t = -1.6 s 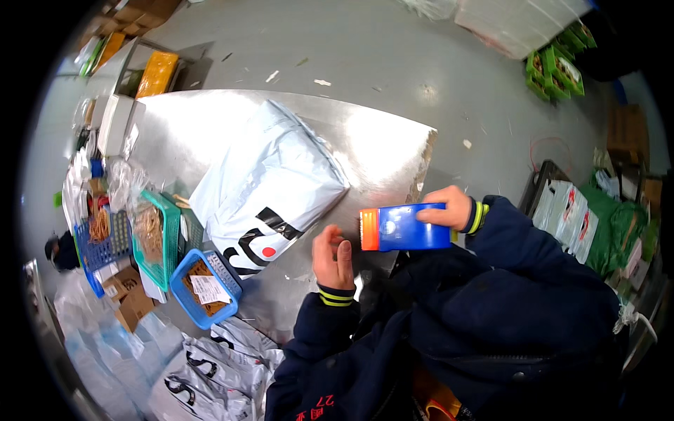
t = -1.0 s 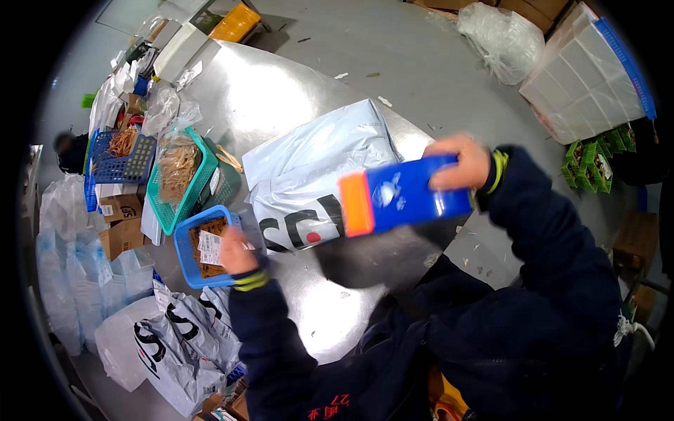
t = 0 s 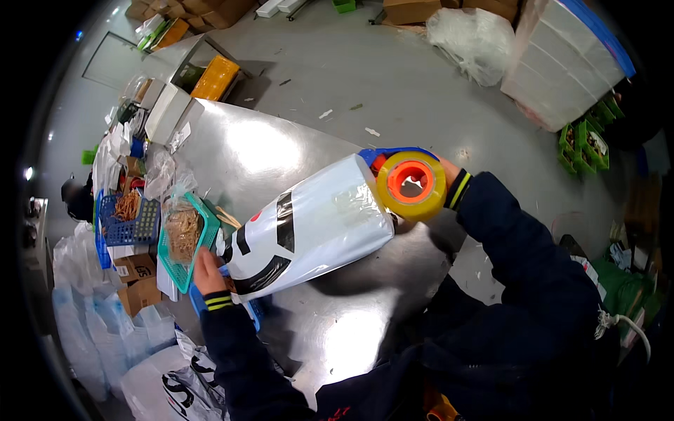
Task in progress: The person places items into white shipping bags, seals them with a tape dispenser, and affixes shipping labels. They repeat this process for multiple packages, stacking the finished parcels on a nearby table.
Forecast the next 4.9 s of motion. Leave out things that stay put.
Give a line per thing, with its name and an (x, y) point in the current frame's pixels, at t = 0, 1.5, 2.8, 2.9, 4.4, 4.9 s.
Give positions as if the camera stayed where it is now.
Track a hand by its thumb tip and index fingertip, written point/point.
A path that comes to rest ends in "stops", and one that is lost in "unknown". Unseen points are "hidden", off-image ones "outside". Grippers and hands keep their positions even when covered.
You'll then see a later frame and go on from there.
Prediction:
blue and orange tape dispenser: (405, 181) (412, 218) (401, 181) (397, 184) (377, 220) (395, 342)
white SF shipping bag parcel: (311, 226) (309, 241) (310, 225) (305, 230) (294, 239) (310, 237)
left hand: (221, 250)/(221, 243) (246, 230)/(239, 235) (241, 230)/(230, 218) (242, 228)/(233, 219) (251, 251)/(239, 243) (338, 310)/(304, 261)
right hand: (415, 152)/(401, 161) (431, 188)/(416, 196) (418, 162)/(403, 174) (415, 157)/(400, 168) (404, 200)/(381, 199) (403, 311)/(390, 314)

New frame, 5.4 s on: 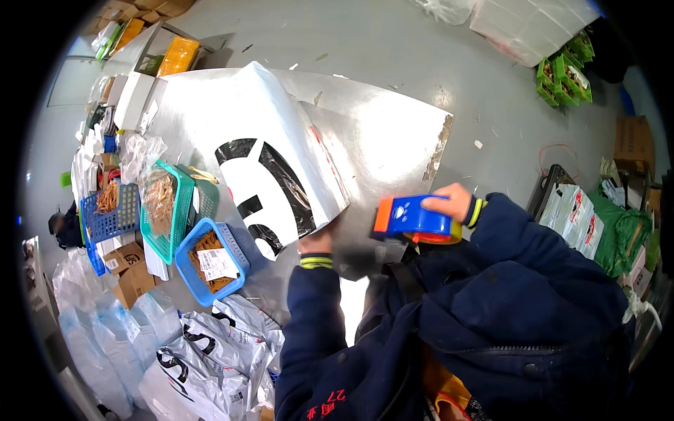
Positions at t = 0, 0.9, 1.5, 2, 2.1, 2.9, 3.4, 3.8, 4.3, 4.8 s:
blue and orange tape dispenser: (418, 219) (363, 132) (324, 106) (383, 142) (399, 216) (308, 98) (378, 217) (373, 134) (322, 86) (275, 110)
white SF shipping bag parcel: (279, 163) (288, 163) (269, 187) (269, 166) (272, 168) (271, 126) (262, 133) (246, 195) (303, 188) (296, 183)
left hand: (321, 233)/(322, 228) (269, 188)/(272, 193) (269, 195)/(276, 195) (205, 97)/(199, 107) (205, 93)/(200, 99) (264, 188)/(204, 149) (286, 176)/(240, 137) (213, 247)/(197, 244) (337, 255)/(330, 252) (240, 253)/(229, 270)
right hand: (427, 205)/(427, 208) (382, 122)/(374, 121) (321, 64)/(303, 81) (399, 104)/(377, 117) (422, 174)/(393, 177) (336, 66)/(319, 80) (376, 182)/(375, 200) (378, 130)/(391, 127) (330, 104)/(325, 90) (292, 88)/(279, 94)

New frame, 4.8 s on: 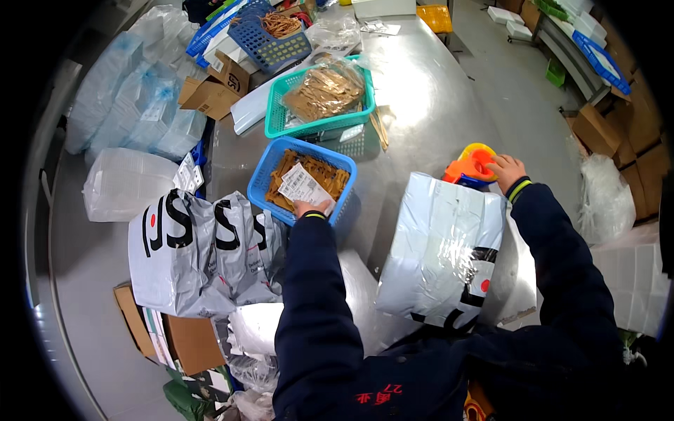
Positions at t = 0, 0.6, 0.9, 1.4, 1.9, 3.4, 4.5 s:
blue and orange tape dispenser: (472, 167) (430, 212) stops
white SF shipping bag parcel: (442, 250) (442, 250) (442, 250) (442, 250) (442, 250) (437, 264) (521, 358)
white printed shipping label: (305, 188) (343, 183) (386, 212) (477, 235) (499, 292) (438, 258) (521, 359)
white label backing paper: hidden hidden hidden hidden hidden (471, 179) (470, 359)
left hand: (326, 203)/(299, 199) (364, 211)/(342, 195) (405, 249)/(395, 224) (462, 274)/(456, 244) (473, 292)/(477, 282) (383, 312)/(385, 303) (560, 362)/(556, 356)
right hand: (499, 175)/(489, 166) (394, 229)/(395, 214) (424, 248)/(417, 244) (492, 260)/(480, 254) (495, 295)/(486, 288) (477, 183)/(470, 182) (464, 357)/(464, 355)

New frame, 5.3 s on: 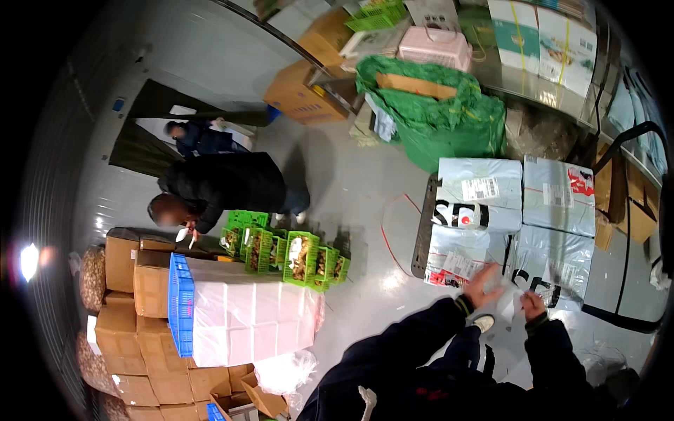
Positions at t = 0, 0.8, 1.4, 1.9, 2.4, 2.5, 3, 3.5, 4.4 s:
white label backing paper: (512, 302) (631, 281) hidden hidden hidden hidden hidden hidden hidden
left hand: (498, 292)/(494, 266) (645, 262)/(637, 274) unknown
right hand: (522, 297)/(521, 300) (625, 303)/(624, 294) (634, 345)/(635, 341) (601, 377)/(602, 374) (591, 413)/(592, 411) unknown

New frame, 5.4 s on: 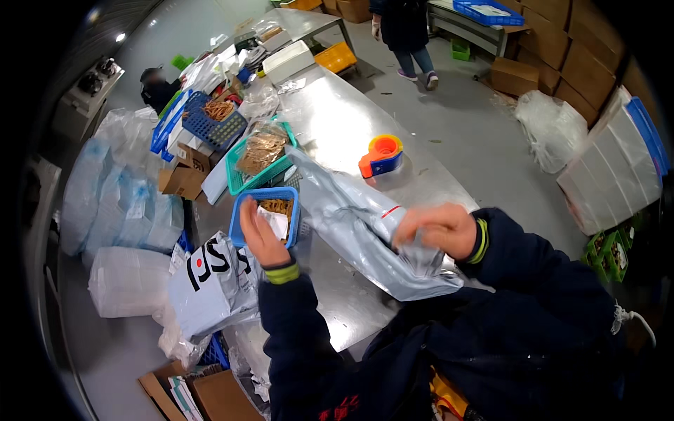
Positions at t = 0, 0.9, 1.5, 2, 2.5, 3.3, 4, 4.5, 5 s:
blue and orange tape dispenser: (382, 156) (382, 156) (382, 156) (382, 156) (385, 179) (349, 224) (339, 214) (347, 216) (442, 316)
white SF shipping bag parcel: (369, 232) (356, 232) (358, 233) (369, 232) (363, 242) (325, 270) (382, 256) (343, 269) (362, 242)
left hand: (258, 216)/(250, 202) (379, 240)/(364, 219) (382, 252)/(373, 246) (369, 253)/(360, 236) (363, 256)/(360, 248) (288, 210)/(322, 213) (346, 194)/(347, 198) (356, 286)/(352, 277) (399, 310)/(394, 295)
right hand: (419, 244)/(403, 239) (402, 258)/(389, 259) (326, 202)/(309, 166) (386, 215)/(371, 208) (391, 184)/(395, 176) (379, 242)/(379, 223) (342, 202)/(367, 208) (339, 201)/(370, 210) (461, 333)/(465, 323)

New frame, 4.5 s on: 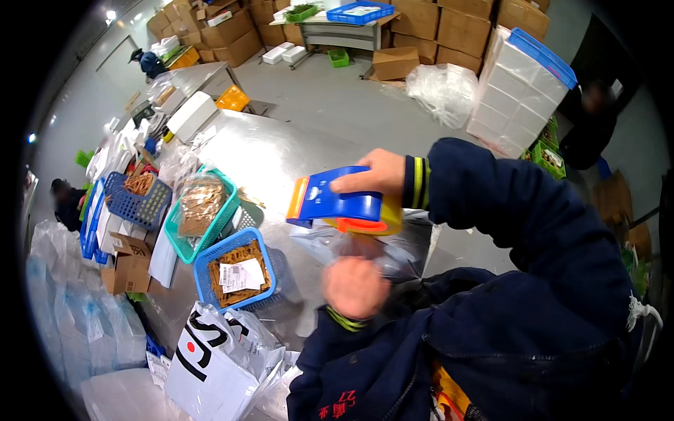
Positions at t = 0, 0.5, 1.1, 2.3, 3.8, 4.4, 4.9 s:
blue and orange tape dispenser: (345, 202) (468, 247) (439, 259) (387, 188) hidden hidden hidden
white SF shipping bag parcel: (374, 247) (369, 222) (343, 239) (362, 210) hidden hidden hidden
left hand: (380, 270)/(372, 265) (422, 275)/(415, 260) (249, 240)/(262, 229) (444, 187)/(442, 183) (311, 107)/(312, 113) (248, 70)/(248, 72) (226, 85)/(227, 87)
right hand: (335, 188)/(354, 196) (488, 252)/(483, 247) (452, 269)/(442, 257) (446, 224)/(438, 225) (362, 65)/(362, 66) (311, 60)/(314, 60) (245, 56)/(246, 57)

